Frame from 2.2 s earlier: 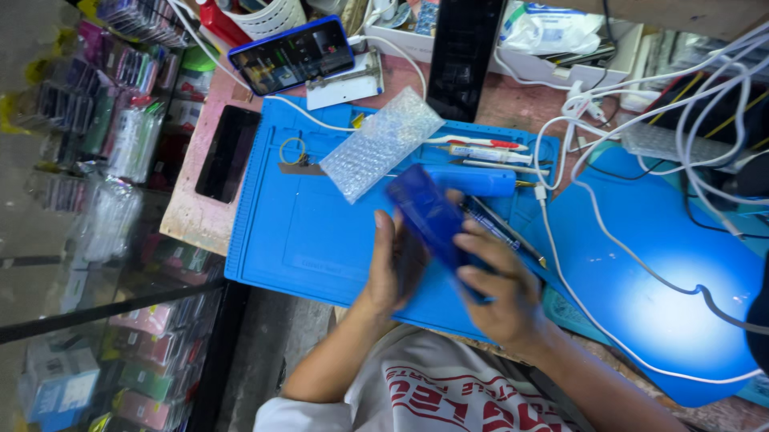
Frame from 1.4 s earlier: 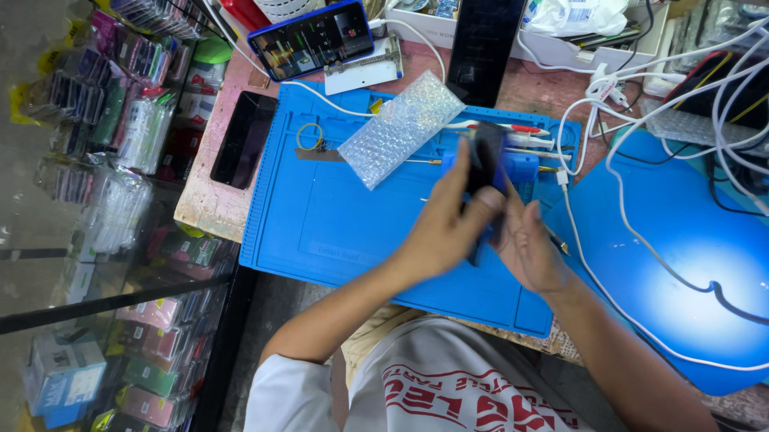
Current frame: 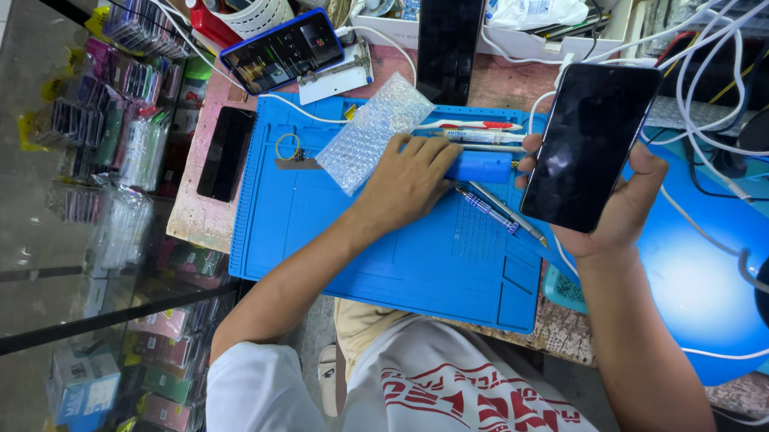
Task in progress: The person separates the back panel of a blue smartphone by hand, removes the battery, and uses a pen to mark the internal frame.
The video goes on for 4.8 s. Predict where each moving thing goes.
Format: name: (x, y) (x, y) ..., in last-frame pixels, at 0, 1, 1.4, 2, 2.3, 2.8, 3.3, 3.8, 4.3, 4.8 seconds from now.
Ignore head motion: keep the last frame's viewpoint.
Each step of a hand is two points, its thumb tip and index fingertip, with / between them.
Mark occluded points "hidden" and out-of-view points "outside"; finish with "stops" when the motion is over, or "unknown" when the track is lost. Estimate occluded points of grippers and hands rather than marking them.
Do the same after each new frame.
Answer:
blue smartphone: (589, 146) (501, 186) (484, 201) (534, 183) (528, 188) (588, 160) (597, 149) (595, 153) (596, 157) (525, 174)
blue cylindrical tool with metal tip: (473, 167) (538, 77) (544, 74) (518, 87) stops
bubble wrap pouch: (374, 133) (374, 133) (374, 133) (367, 117) (449, 35) (499, 93) (473, 94) stops
gold curved tweezers: hidden hidden hidden (440, 190) (440, 190) (440, 190) (475, 166) (468, 167) stops
blue and silver precision screwdriver: (487, 210) (487, 210) (487, 210) (487, 210) (487, 210) (487, 210) (487, 210) (492, 231) (475, 165) (467, 142)
slim silver pen-like tool: (507, 212) (507, 212) (507, 212) (507, 212) (507, 212) (507, 212) (507, 212) (514, 231) (492, 158) (494, 152)
left hand: (451, 187)/(461, 145) (525, 107)/(525, 71) (539, 92)/(548, 53) (371, 151)/(348, 92) (397, 84)/(394, 45) (487, 93)/(497, 73) (448, 152)/(448, 137) (482, 224)/(513, 195) (457, 163)/(455, 142) (418, 169)/(426, 145)
right hand: (647, 140)/(564, 117) (548, 170)/(470, 166) (531, 182)/(456, 181) (581, 171)/(509, 163) (575, 177)/(495, 164) (638, 164)/(560, 140) (643, 159)/(577, 124) (664, 163)/(575, 131) (656, 168)/(572, 133) (529, 205)/(553, 157)

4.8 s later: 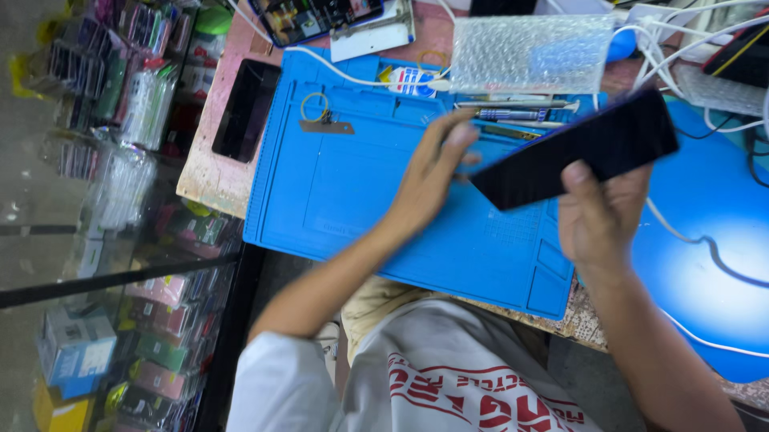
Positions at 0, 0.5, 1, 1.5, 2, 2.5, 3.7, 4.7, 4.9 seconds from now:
blue smartphone: (577, 150) (456, 195) (587, 215) (541, 217) (528, 221) (524, 219) (523, 223) (488, 206) (488, 206)
left hand: (464, 137)/(470, 114) (432, 187)/(408, 153) (438, 192)/(438, 184) (423, 102)/(422, 96) (423, 110)/(421, 103) (424, 113)/(421, 107) (470, 173)/(461, 168) (441, 171)/(445, 167) (441, 173)/(447, 169)
right hand: (578, 181)/(609, 134) (481, 221)/(486, 192) (627, 171)/(597, 150) (549, 161)/(544, 150) (532, 169)/(530, 154) (526, 172)/(526, 160) (529, 173)/(525, 160) (540, 176)/(507, 147) (534, 181)/(506, 149)

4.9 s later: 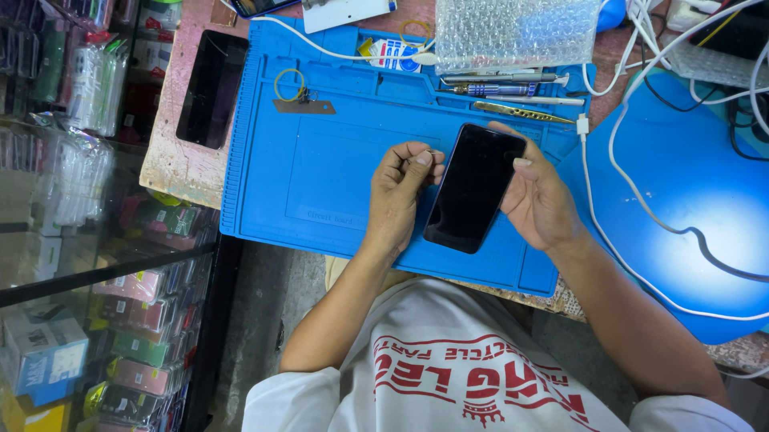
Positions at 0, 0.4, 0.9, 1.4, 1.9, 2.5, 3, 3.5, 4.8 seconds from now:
blue smartphone: (473, 187) (493, 211) (497, 213) (500, 215) (501, 218) (491, 217) (472, 211) (465, 185) (482, 182)
small metal SIM ejector pin: (431, 152) (476, 161) (485, 166) (493, 182) (497, 176) hidden hidden hidden hidden
left hand: (423, 154)/(429, 149) (464, 163)/(469, 157) (474, 169)/(481, 160) (484, 183)/(490, 173) (486, 179)/(492, 169) (472, 180)/(467, 168) (429, 157)/(431, 152) (387, 89)/(385, 82) (424, 126)/(428, 135)
right hand: (521, 159)/(490, 125) (498, 166)/(492, 144) (508, 166)/(491, 146) (520, 162)/(492, 145) (517, 173)/(490, 150) (500, 174)/(491, 160) (478, 189)/(481, 156) (487, 159)/(491, 127) (503, 156)/(505, 126)

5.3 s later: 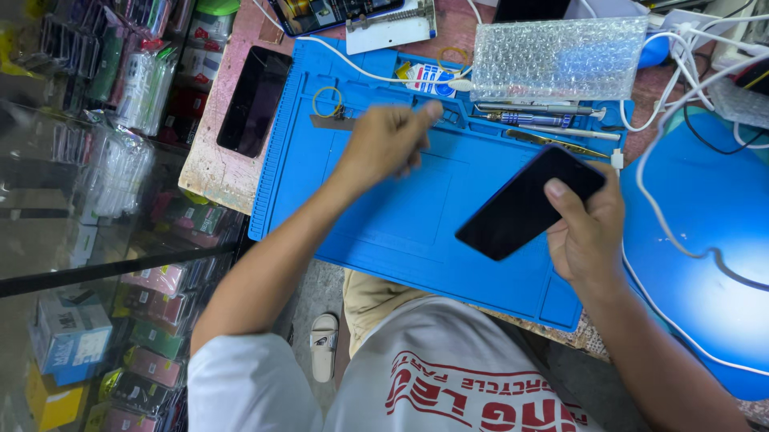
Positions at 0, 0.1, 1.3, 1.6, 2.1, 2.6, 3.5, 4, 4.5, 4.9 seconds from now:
blue smartphone: (530, 203) (540, 199) (461, 151) (461, 153) (465, 156) (473, 171) (478, 189) (473, 185) (485, 167) (484, 185)
left hand: (438, 113)/(420, 153) (444, 161)/(429, 204) (487, 136)/(445, 80) (487, 138)/(446, 79) (490, 146)/(448, 80) (499, 173)/(445, 89) (505, 182)/(463, 103) unknown
right hand: (553, 187)/(570, 159) (567, 200)/(590, 178) (484, 213)/(471, 182) (480, 215)/(470, 182) (482, 208)/(477, 193) (489, 205)/(484, 192) (515, 172)/(505, 163) (519, 167)/(507, 159) (522, 164)/(509, 154) (526, 162)/(512, 162)

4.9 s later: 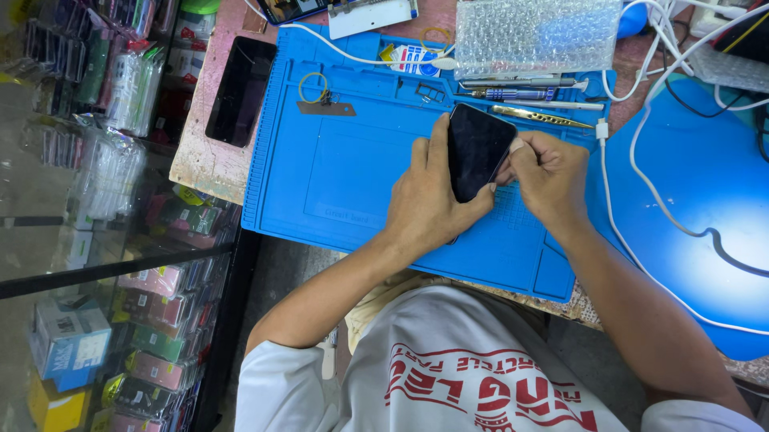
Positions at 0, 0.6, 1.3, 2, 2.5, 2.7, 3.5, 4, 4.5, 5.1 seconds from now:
blue smartphone: (472, 166) (464, 153) (425, 148) (423, 148) (424, 150) (433, 145) (423, 163) (426, 162) (427, 167) (427, 172)
left hand: (491, 192)/(436, 112) (469, 188)/(450, 94) (445, 50)/outside outside (457, 20)/outside (478, 160)/(469, 56) (458, 210)/(453, 123) (460, 206)/(453, 122) (456, 214)/(464, 115) (457, 217)/(461, 139)
right hand: (514, 141)/(500, 142) (517, 140)/(500, 132) (491, 163)/(482, 163) (489, 163)/(482, 166) (489, 166)/(482, 167) (490, 166)/(483, 165) (476, 198)/(461, 160) (482, 190)/(468, 149) (488, 166)/(477, 138) (485, 170)/(472, 154)

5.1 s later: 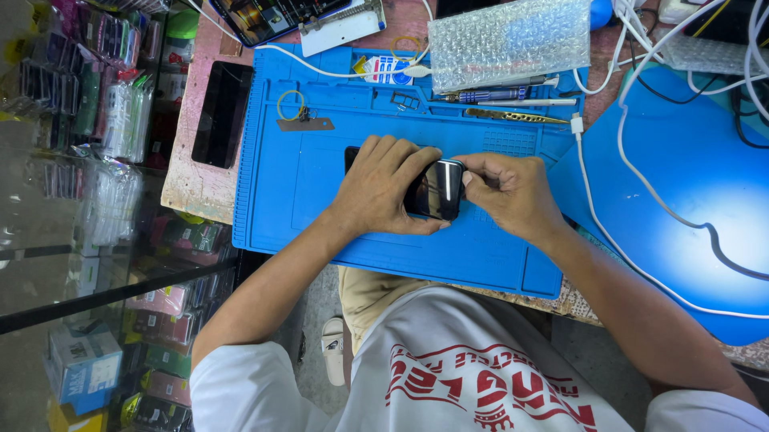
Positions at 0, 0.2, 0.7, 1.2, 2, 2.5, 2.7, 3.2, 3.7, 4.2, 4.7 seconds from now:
blue smartphone: (408, 185) (408, 186) (405, 185) (394, 208) (434, 128) (428, 127) (431, 131) (452, 151) (454, 158) stops
left hand: (441, 227)/(436, 150) (440, 229)/(440, 154) (438, 228)/(440, 153) (421, 257)/(440, 215) (467, 191)/(381, 106) (469, 189)/(381, 104) (462, 190)/(393, 105) (455, 211)/(411, 128) (452, 215)/(418, 130) (451, 218)/(418, 130) (449, 220)/(415, 134)
right hand: (465, 178)/(451, 164) (466, 177)/(452, 165) (466, 174)/(455, 161) (460, 234)/(441, 221) (466, 196)/(470, 169) (458, 197)/(464, 169) (458, 199)/(463, 172) (481, 170)/(496, 97) (485, 157)/(490, 109) (491, 156)/(493, 112) (495, 154)/(492, 112)

